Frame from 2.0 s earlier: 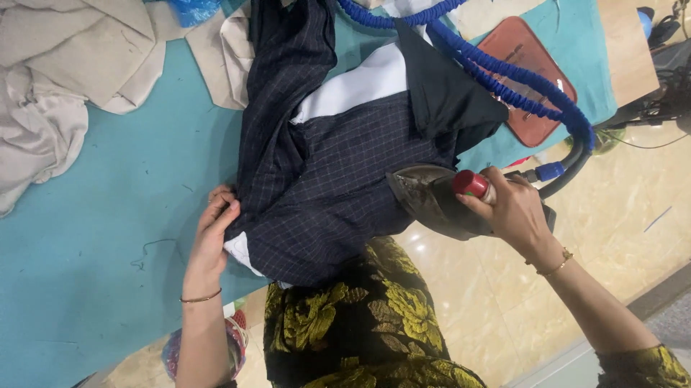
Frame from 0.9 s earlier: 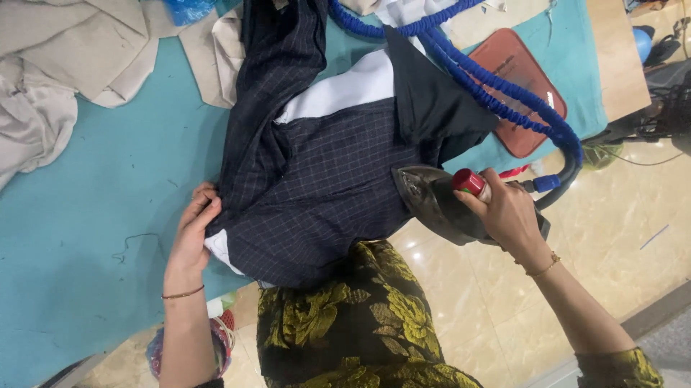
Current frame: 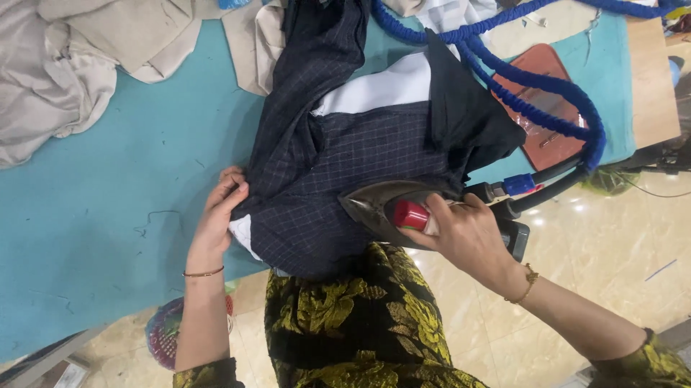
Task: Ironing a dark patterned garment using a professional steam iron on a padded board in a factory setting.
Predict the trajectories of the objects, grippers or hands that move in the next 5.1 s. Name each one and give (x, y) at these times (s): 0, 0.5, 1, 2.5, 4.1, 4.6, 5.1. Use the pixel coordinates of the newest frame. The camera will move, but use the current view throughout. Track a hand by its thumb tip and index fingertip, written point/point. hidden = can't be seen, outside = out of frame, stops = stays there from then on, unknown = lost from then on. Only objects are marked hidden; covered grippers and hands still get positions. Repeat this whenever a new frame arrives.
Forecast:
steam iron with red handle: (416, 216) (515, 209) (583, 115) (540, 127) stops
dark checked jacket: (356, 160) (359, 167) (355, 170) (278, 232) (88, 250) (97, 142) (103, 149)
left hand: (245, 183)/(242, 189) (247, 185)/(244, 190) (239, 177)/(232, 190) (168, 326)/(176, 303) outside unknown
right hand: (404, 230)/(430, 213) (515, 211)/(533, 185) (595, 98)/(612, 88) (403, 131)/(391, 117) outside outside outside

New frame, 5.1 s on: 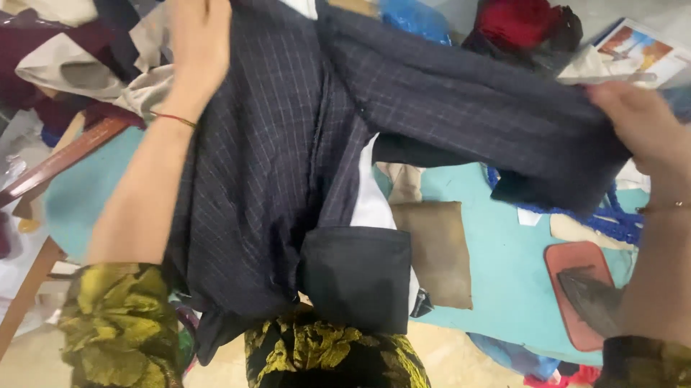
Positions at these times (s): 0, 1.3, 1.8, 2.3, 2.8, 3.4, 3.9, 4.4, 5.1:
dark checked jacket: (318, 151) (307, 209) (305, 215) (297, 213) (289, 229) (331, 180) (338, 180) (343, 181) (392, 186)
left hand: outside/(216, 5) (311, 176)/(314, 181) (302, 180)/(307, 187) (193, 249)/(132, 260) (148, 276)/(146, 265) (205, 169)/(225, 171) (209, 172)/(210, 175) (215, 175)/(218, 177) (299, 220)/(275, 200)
right hand: (593, 88)/(586, 96) (398, 136)/(396, 134) (391, 136)/(389, 135) (359, 251)/(360, 203) (436, 223)/(432, 204) (444, 136)/(447, 106) (363, 309)/(360, 293) (365, 300)/(362, 299) (495, 214)/(494, 217)

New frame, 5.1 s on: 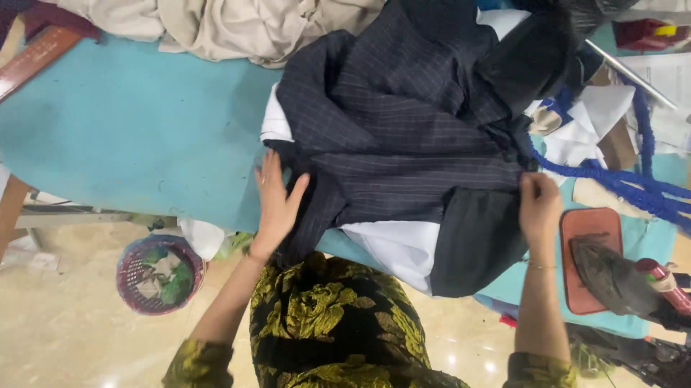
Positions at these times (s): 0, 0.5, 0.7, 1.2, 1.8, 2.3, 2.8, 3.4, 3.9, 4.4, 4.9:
dark checked jacket: (416, 140) (408, 144) (407, 144) (399, 144) (417, 155) (427, 155) (420, 151) (414, 145) (393, 146) (385, 146) (382, 140)
left hand: (306, 176)/(278, 149) (299, 252)/(276, 229) (306, 259)/(275, 248) (316, 252)/(315, 253) (382, 215)/(382, 205) (376, 159)/(376, 142) (366, 172)/(372, 141) (334, 284)/(349, 248) (226, 174)/(239, 165) (197, 137)/(239, 132) (200, 115)/(230, 113)
right hand: (527, 178)/(524, 181) (499, 213)/(531, 197) (489, 221)/(514, 204) (495, 225)/(510, 217) (470, 262)/(472, 254) (497, 235)/(493, 239) (501, 226)/(492, 224) (337, 294)/(330, 289) (401, 247)/(415, 216) (403, 241)/(414, 211) (452, 231)/(465, 214)

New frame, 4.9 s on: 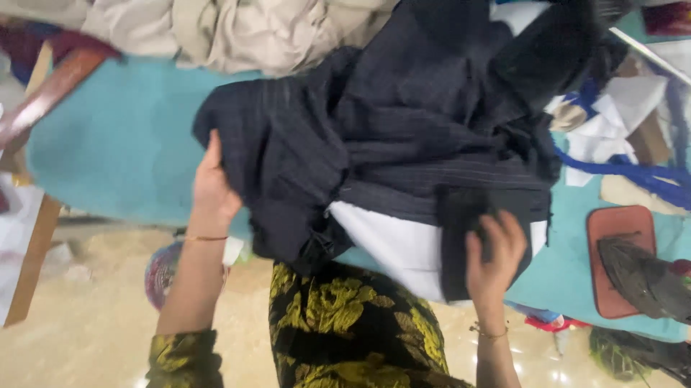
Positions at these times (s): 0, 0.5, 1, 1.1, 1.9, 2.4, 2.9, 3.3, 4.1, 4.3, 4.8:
dark checked jacket: (394, 145) (378, 116) (389, 110) (390, 111) (331, 94) (328, 118) (342, 123) (370, 121) (368, 145) (368, 146) (332, 141)
left hand: (215, 129)/(243, 125) (178, 1)/outside (425, 204)/(424, 155) (412, 190)/(415, 154) (169, 121)/(170, 110) (200, 123)/(206, 110) (270, 106)/(224, 97) (394, 236)/(399, 233) (359, 178)/(371, 161) (347, 179)/(361, 162) (197, 47)/(204, 54)
right hand: (469, 236)/(482, 218) (497, 220)/(501, 212) (474, 286)/(459, 258) (528, 277)/(526, 228) outside unknown

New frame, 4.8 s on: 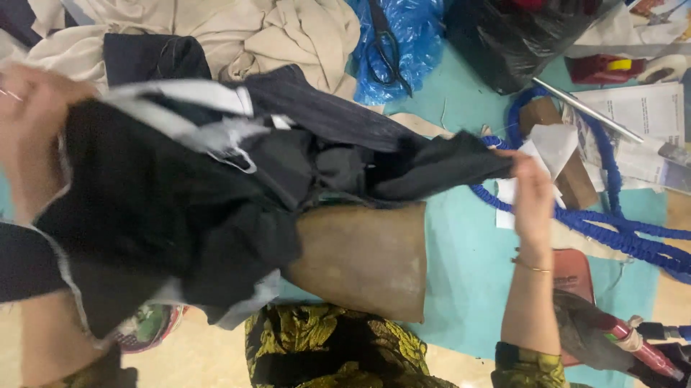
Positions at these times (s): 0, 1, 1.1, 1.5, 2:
dark checked jacket: (221, 183) (245, 169) (246, 166) (243, 174) (241, 173)
left hand: (90, 95)/(97, 101) (361, 188)/(372, 189) (348, 190)/(359, 194) (358, 186)/(373, 188) (370, 211)/(366, 200)
right hand: (517, 167)/(503, 161) (445, 162)/(442, 177) (436, 162)/(433, 176) (397, 201)/(398, 196) (438, 201)/(440, 206)

